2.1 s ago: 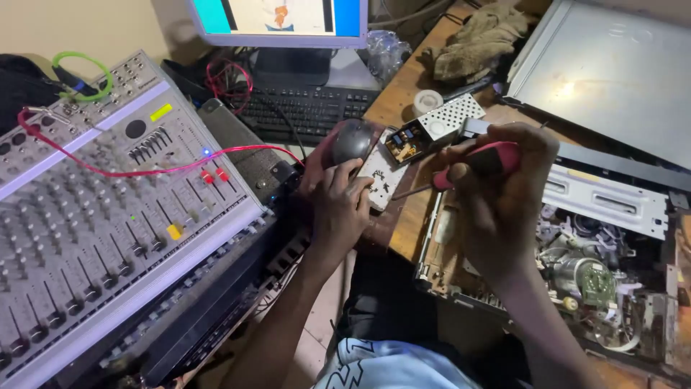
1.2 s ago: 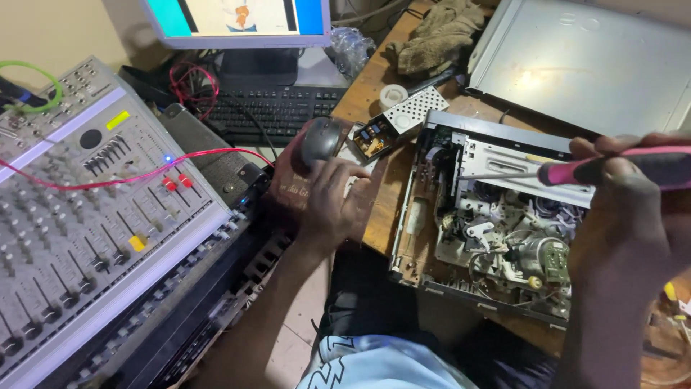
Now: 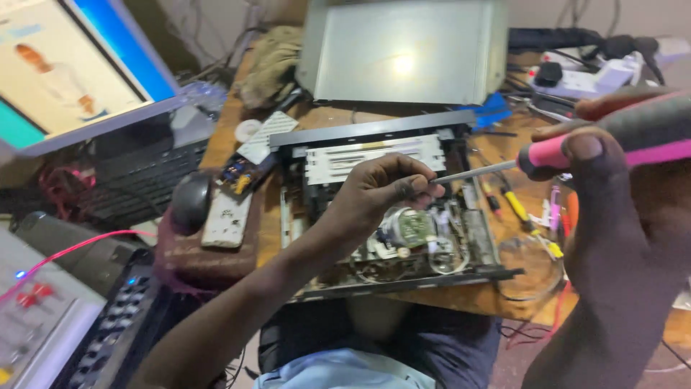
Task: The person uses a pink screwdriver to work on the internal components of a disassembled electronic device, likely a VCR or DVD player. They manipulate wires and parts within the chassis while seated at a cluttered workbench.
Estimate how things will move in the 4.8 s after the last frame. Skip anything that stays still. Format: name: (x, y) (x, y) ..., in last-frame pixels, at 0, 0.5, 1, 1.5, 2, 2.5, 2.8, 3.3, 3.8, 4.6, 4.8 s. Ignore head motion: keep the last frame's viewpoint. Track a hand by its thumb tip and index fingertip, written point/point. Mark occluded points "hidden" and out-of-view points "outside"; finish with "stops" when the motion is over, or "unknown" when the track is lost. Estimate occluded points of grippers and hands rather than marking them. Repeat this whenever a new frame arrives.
pink and black screwdriver: (583, 146) (633, 134) (603, 141) (574, 133) (548, 129) (485, 136) (510, 129) (494, 117) (498, 123) (502, 127) (508, 123)
small dark screw: (431, 183) (540, 169) (531, 171) (516, 171) (501, 165) hidden hidden hidden hidden hidden hidden
left hand: (424, 183)/(433, 178) (470, 163)/(467, 155) (452, 207)/(460, 185) (440, 205)/(455, 185) (436, 209)/(455, 187) (471, 170)/(469, 139) (488, 154)/(482, 108) (476, 159)/(494, 117) (484, 152)/(480, 149) (473, 158)/(506, 130) (509, 177)/(496, 133)
right hand: (585, 130)/(582, 128) (595, 134)/outside (588, 135)/(644, 104) (558, 127)/(604, 94) (536, 125)/(567, 91) (475, 129)/(507, 109) (505, 136)/(495, 100) (464, 125)/(486, 107) (460, 119)/(498, 109) (516, 133)/(502, 103) (465, 132)/(527, 103)

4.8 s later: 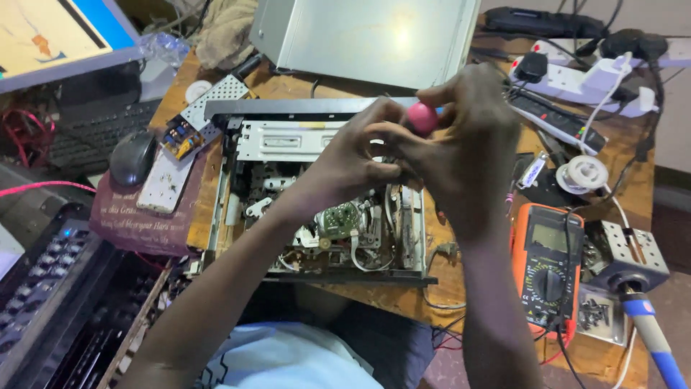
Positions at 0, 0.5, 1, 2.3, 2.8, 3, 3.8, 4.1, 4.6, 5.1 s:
pink and black screwdriver: (418, 123) (408, 124) (394, 137) (413, 138) (340, 137) (309, 137) (169, 135) (187, 134) (226, 137) (252, 116)
small dark screw: hidden hidden hidden hidden hidden hidden hidden (148, 188) (146, 186) (220, 153)
left hand: (420, 183)/(414, 133) (401, 178)/(419, 129) (390, 155)/(406, 113) (407, 168)/(416, 149) (296, 177)/(305, 141) (169, 192)/(167, 172) (135, 192)/(136, 191) (136, 194)/(150, 190) (135, 190)/(144, 184) (182, 159)/(186, 140)
right hand: (364, 128)/(431, 102) (386, 129)/(427, 111) (411, 144)/(382, 112) (386, 145)/(403, 103) unknown

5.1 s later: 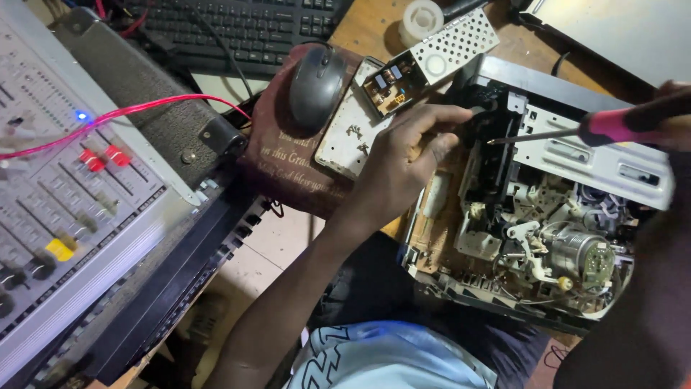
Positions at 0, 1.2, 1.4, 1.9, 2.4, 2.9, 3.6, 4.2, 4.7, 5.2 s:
pink and black screwdriver: (610, 128) (572, 120) (568, 120) (564, 118) (576, 116) (579, 115) (592, 84) (597, 94) (603, 99) (612, 104)
small dark screw: (490, 143) (480, 139) (479, 139) (470, 136) (472, 132) (475, 131) hidden hidden hidden hidden
left hand: (453, 143)/(470, 118) (420, 161)/(424, 126) (422, 161)/(424, 126) (428, 161)/(433, 126) (466, 146)/(486, 105) (468, 145)/(492, 104) (538, 123)/(547, 96) (573, 133)/(596, 92) (567, 154)/(595, 83) (560, 140)/(583, 91)

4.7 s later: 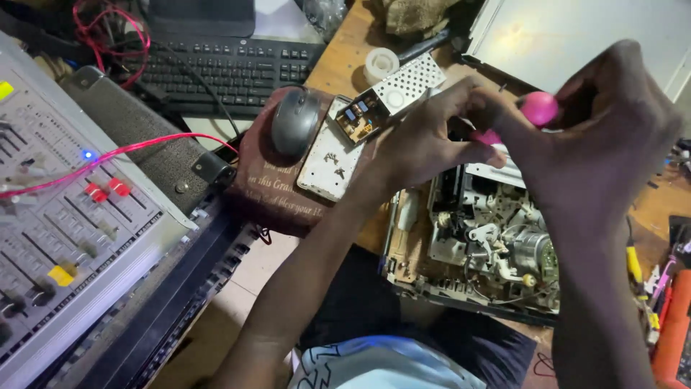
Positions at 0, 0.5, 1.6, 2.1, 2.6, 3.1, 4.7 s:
left hand: (501, 167)/(509, 110) (494, 156)/(506, 116) (489, 147)/(508, 123) (496, 154)/(505, 126) (498, 157)/(507, 127) (495, 153)/(508, 125) (353, 168)/(358, 154)
right hand: (472, 82)/(569, 104) (487, 104)/(555, 94) (508, 138)/(503, 94) (492, 129)/(521, 93) (487, 96)/(557, 108) (499, 108)/(574, 93) (511, 119)/(569, 77)

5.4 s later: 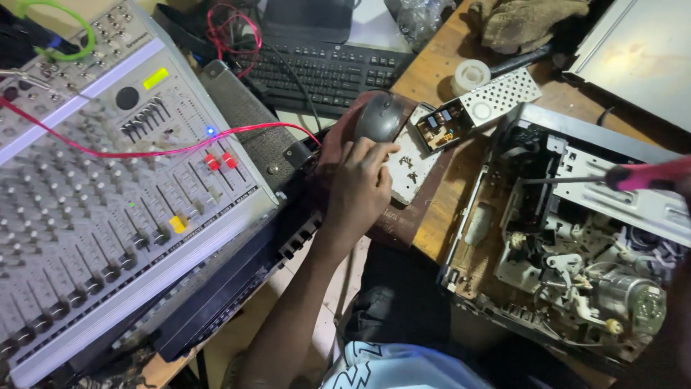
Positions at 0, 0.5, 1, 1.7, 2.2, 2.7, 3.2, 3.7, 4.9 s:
pink and black screwdriver: hidden hidden (640, 246) outside outside (623, 154) (589, 131) (602, 142) (615, 147)
left hand: (382, 170)/(397, 152) (402, 172)/(408, 158) (402, 163)/(408, 151) (420, 176)/(420, 173) (419, 173)/(419, 171) (455, 181)/(459, 170) (560, 168)/(531, 177) (580, 180)/(548, 172) (593, 181)/(578, 142)

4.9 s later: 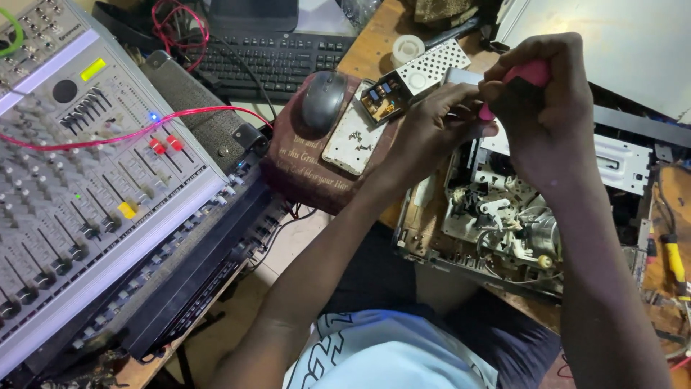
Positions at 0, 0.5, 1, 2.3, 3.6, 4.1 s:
pink and black screwdriver: (510, 94) (515, 92) (495, 88) (517, 79) (549, 79) (501, 86)
left hand: (497, 127)/(490, 98) (503, 125)/(496, 99) (477, 125)/(480, 115) (508, 127)/(488, 107) (443, 149)/(454, 138) (446, 154)/(444, 140)
right hand: (489, 86)/(518, 64) (495, 85)/(521, 64) (499, 99)/(515, 24) (499, 104)/(540, 27) (552, 84)/(597, 13) (491, 95)/(518, 35)

